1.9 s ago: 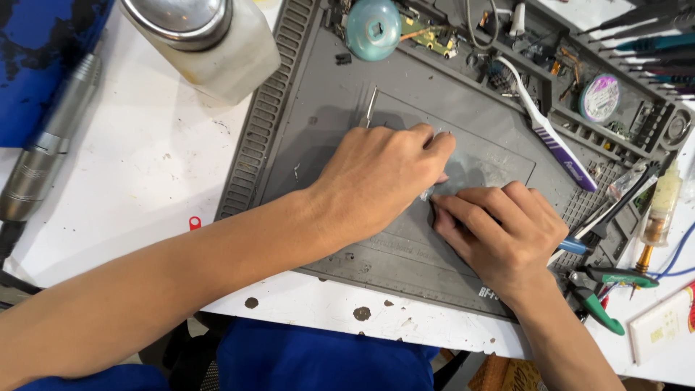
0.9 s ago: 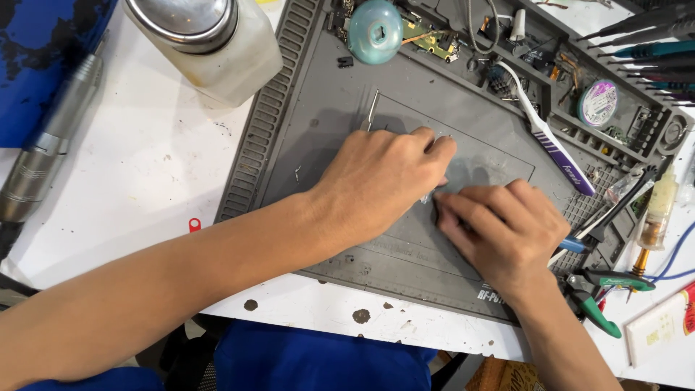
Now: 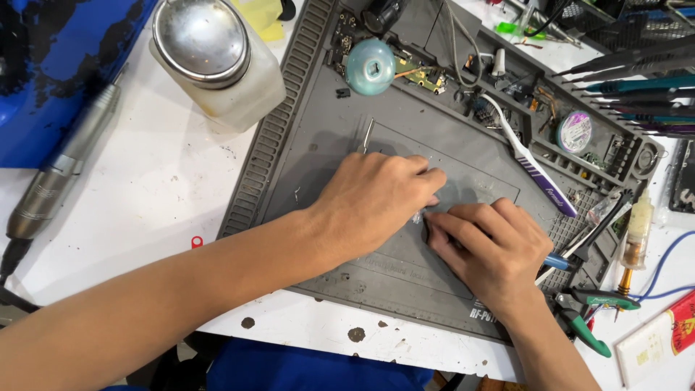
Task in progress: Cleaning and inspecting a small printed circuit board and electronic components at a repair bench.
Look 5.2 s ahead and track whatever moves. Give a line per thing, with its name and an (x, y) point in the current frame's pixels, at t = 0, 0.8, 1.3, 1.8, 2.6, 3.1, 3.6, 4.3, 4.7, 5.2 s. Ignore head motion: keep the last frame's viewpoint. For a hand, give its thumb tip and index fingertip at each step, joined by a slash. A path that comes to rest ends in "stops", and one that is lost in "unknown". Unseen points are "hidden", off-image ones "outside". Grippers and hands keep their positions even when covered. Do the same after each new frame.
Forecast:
small green circuit board: (419, 215) (419, 213) (420, 213) (428, 207) (430, 198) (477, 213) (477, 210) (477, 213) (477, 217) (481, 216)
blue utility knife: (554, 261) (553, 259) (551, 259) (570, 260) (544, 236) stops
left hand: (427, 193)/(412, 195) (434, 194)/(414, 188) (434, 194)/(414, 190) (428, 204)/(428, 186) (437, 216)/(437, 197) (473, 212)/(465, 200) (472, 209)/(464, 204) (470, 216)/(462, 211) (469, 221)/(463, 216) (467, 221)/(465, 212)
right hand: (426, 217)/(435, 221) (429, 216)/(438, 219) (436, 207)/(439, 217) (482, 209)/(479, 210) (510, 223)/(509, 212) (478, 230)/(487, 203) (483, 226)/(482, 202) (483, 227)/(484, 201) (480, 227)/(490, 205) (484, 224)/(498, 203)

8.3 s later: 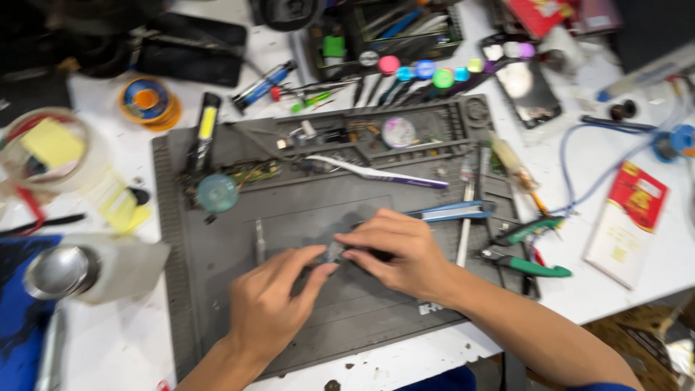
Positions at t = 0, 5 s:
blue utility knife: (443, 213) (480, 265)
right hand: (343, 257)/(337, 240) (375, 236)/(363, 223)

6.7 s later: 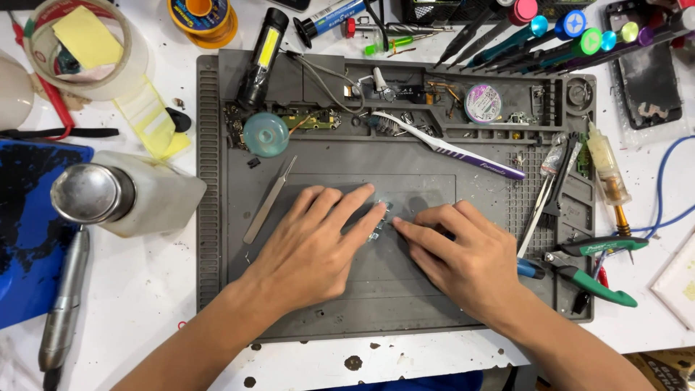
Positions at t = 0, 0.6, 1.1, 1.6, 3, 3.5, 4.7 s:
blue utility knife: (526, 267) (514, 269) (502, 273) (498, 275) stops
left hand: (353, 233)/(377, 207) (327, 222)/(360, 213) (327, 222)/(361, 212) (361, 237)/(360, 215) (364, 237)/(360, 210) (364, 236)/(363, 208) (365, 237)/(365, 207)
right hand: (410, 229)/(397, 222) (407, 220)/(395, 210) (394, 224)/(385, 219) (397, 224)/(382, 220) (395, 222)/(382, 218) stops

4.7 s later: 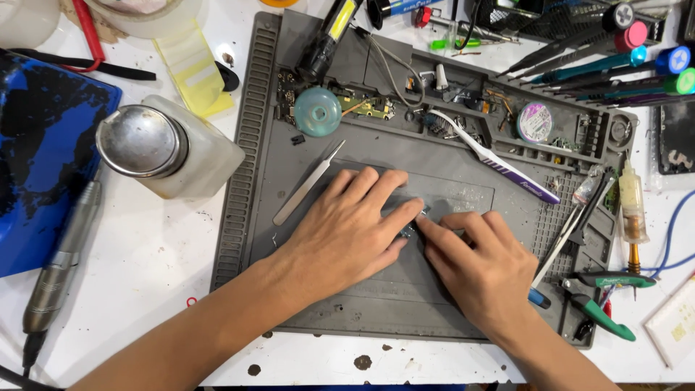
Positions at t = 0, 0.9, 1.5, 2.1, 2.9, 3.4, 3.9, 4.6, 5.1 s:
blue utility knife: (536, 298) (538, 296) (539, 260) (548, 264) (538, 263) (596, 291) (516, 275) (566, 283) (490, 255)
left hand: (400, 236)/(409, 206) (399, 235)/(409, 206) (405, 242)/(403, 208) (404, 246)/(411, 209) (399, 246)/(409, 208) (402, 247)/(421, 196) (469, 378)/outside (577, 358)/(528, 294) (491, 267)/(476, 291)
right hand: (429, 228)/(422, 223) (432, 224)/(422, 221) (430, 221)/(425, 220) (427, 215)/(426, 219) (412, 223)/(414, 224) (493, 213)/(485, 210) (580, 219)/(607, 194) (625, 238)/(638, 209) (594, 311)/(659, 277)

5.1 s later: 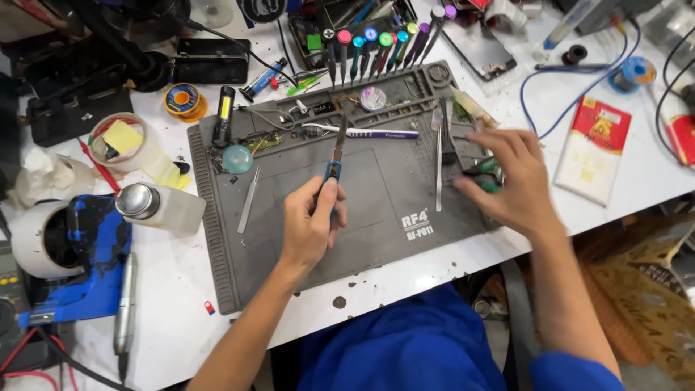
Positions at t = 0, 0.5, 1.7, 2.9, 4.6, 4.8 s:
blue utility knife: (333, 174) (354, 182) (346, 180) (347, 180) (356, 181) (359, 174)
green-handled cutting pliers: (486, 174) (454, 159) (396, 161) (400, 161) outside (544, 137)
left hand: (334, 179)/(347, 200) (349, 194)/(368, 178) (351, 187)/(362, 167) (352, 189)/(365, 170) (359, 188)/(373, 175) (363, 186)/(376, 170)
right hand: (452, 180)/(466, 135) (442, 168)/(435, 138) (382, 158)/(374, 142) (383, 162)/(374, 145) outside (526, 137)/(549, 117)

